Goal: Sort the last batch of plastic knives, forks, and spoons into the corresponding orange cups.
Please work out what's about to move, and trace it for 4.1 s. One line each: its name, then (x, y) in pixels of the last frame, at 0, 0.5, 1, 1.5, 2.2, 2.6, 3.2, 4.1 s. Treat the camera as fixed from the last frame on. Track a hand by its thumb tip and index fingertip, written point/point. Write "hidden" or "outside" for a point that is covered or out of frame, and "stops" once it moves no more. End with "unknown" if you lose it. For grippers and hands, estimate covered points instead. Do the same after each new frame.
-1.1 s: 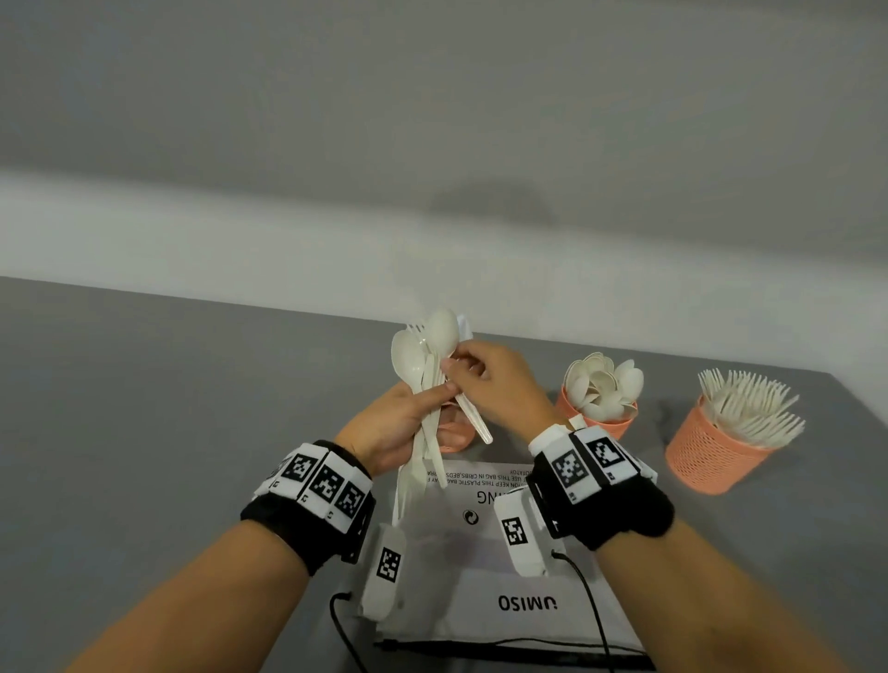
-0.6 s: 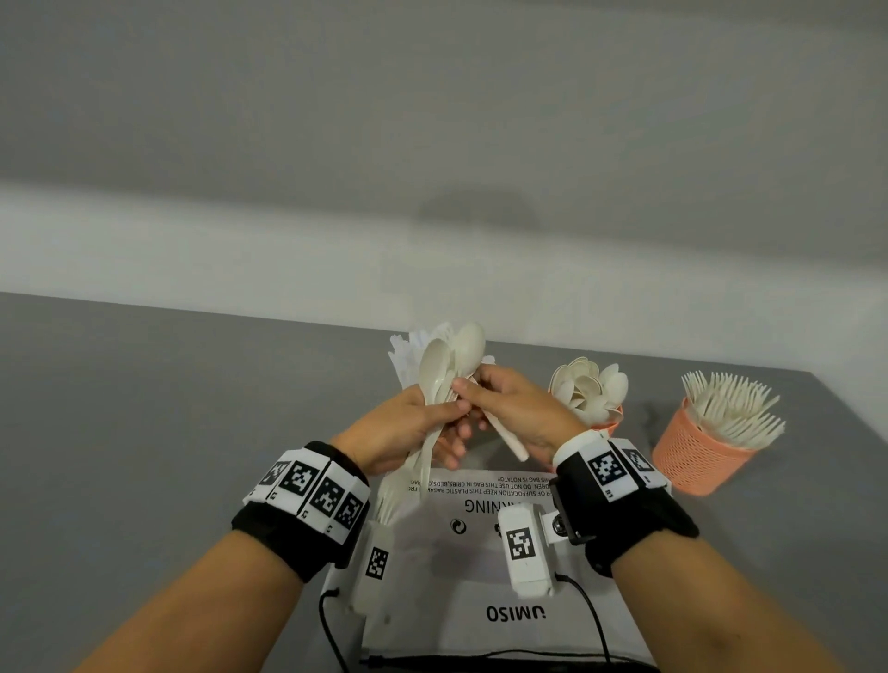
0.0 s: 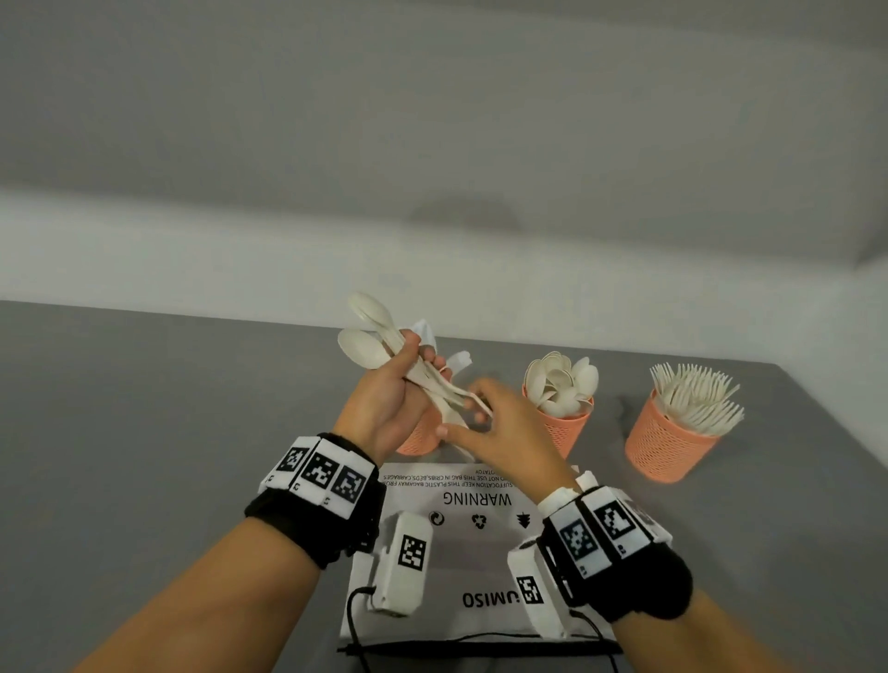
bunch of white plastic spoons: (398, 361) (402, 367) (479, 393) (575, 389) (620, 384) (634, 376) hidden hidden
pair of white plastic forks: (455, 409) (573, 373) (575, 393) (849, 315) (695, 397) hidden hidden hidden
left hand: (415, 332)/(430, 346) (417, 341)/(430, 339) (506, 393)/(510, 398) (598, 382)/(606, 402) (646, 386)/(646, 404) (647, 427)/(656, 414) unknown
right hand: (437, 424)/(465, 415) (561, 363)/(563, 368) (547, 337)/(541, 338) (823, 278)/(808, 311) (697, 353)/(689, 349) (607, 378)/(617, 348) unknown

